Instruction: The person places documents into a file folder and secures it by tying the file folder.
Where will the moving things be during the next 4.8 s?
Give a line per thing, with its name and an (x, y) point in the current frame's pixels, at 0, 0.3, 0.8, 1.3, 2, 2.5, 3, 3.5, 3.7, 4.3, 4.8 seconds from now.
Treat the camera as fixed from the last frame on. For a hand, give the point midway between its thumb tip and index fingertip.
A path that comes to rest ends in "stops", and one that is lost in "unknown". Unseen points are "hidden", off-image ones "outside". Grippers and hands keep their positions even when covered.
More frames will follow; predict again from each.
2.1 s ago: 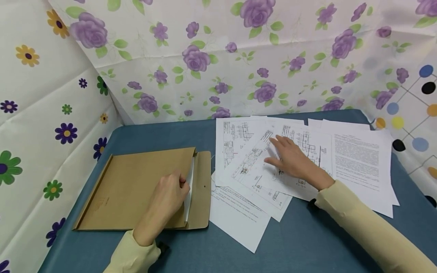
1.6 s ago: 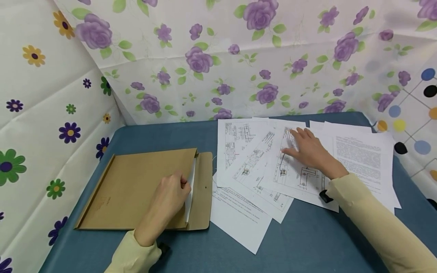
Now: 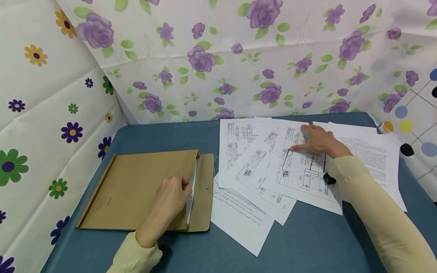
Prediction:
technical drawing sheet with straight red lines: (309, 165) (307, 164) (302, 169) (300, 180) (288, 192) (274, 189) (265, 175) (260, 171) (257, 173) (249, 174) (243, 176)
right hand: (291, 137) (294, 135) (304, 132) (303, 143) (302, 150) (291, 150) (289, 146) (286, 149) (284, 151) (278, 156) (273, 163)

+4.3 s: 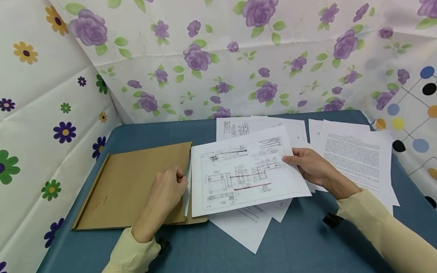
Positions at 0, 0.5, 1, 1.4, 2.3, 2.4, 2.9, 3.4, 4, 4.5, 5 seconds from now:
technical drawing sheet with straight red lines: (247, 172) (240, 175) (237, 182) (227, 187) (209, 188) (207, 188) (199, 187) (191, 187) stops
right hand: (275, 154) (269, 161) (267, 169) (265, 176) (254, 181) (252, 180) (243, 180) (235, 180) (225, 181) (215, 184) (207, 185)

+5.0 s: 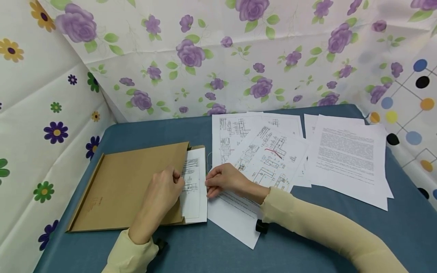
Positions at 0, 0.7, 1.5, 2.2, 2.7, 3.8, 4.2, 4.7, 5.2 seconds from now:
right hand: (203, 183) (196, 183) (189, 189) (196, 184) (229, 163) (268, 138) (269, 135) (269, 139) (270, 140)

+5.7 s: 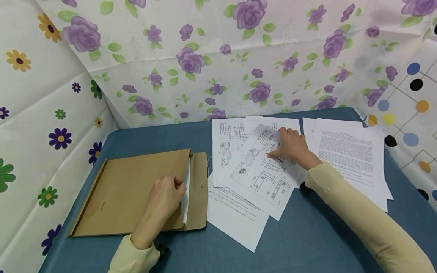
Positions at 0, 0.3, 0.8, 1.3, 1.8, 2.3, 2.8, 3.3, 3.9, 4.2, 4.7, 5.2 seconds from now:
technical drawing sheet with curved red mark: (266, 165) (264, 171) (268, 174) (276, 172) (272, 168) (256, 166) (245, 176) (235, 178) (232, 178) (225, 185) (214, 190) (202, 192)
right hand: (270, 143) (277, 140) (282, 141) (291, 140) (292, 138) (279, 145) (271, 153) (262, 161) (263, 165) (258, 172) (252, 179) (246, 184)

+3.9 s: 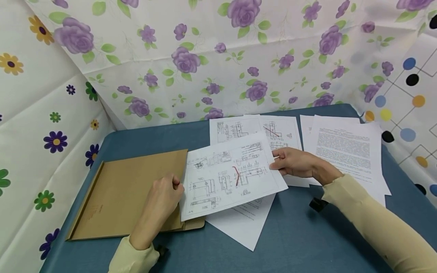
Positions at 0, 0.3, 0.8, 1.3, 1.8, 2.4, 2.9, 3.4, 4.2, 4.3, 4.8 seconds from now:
technical drawing sheet with curved red mark: (229, 177) (222, 185) (212, 190) (200, 192) (197, 193) (190, 194) stops
right hand: (260, 163) (255, 171) (250, 178) (244, 183) (236, 181) (233, 187) (227, 188) (217, 188) (205, 188) (203, 189) (196, 189)

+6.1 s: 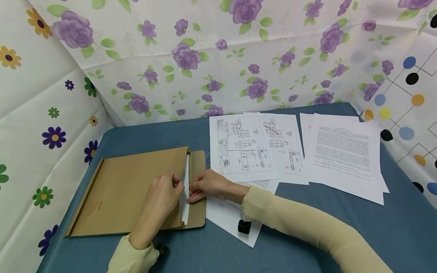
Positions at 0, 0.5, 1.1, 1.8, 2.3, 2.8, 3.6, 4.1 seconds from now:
right hand: (188, 189) (187, 191) (195, 183) (233, 144) (250, 136) (252, 133) (238, 124) (231, 123)

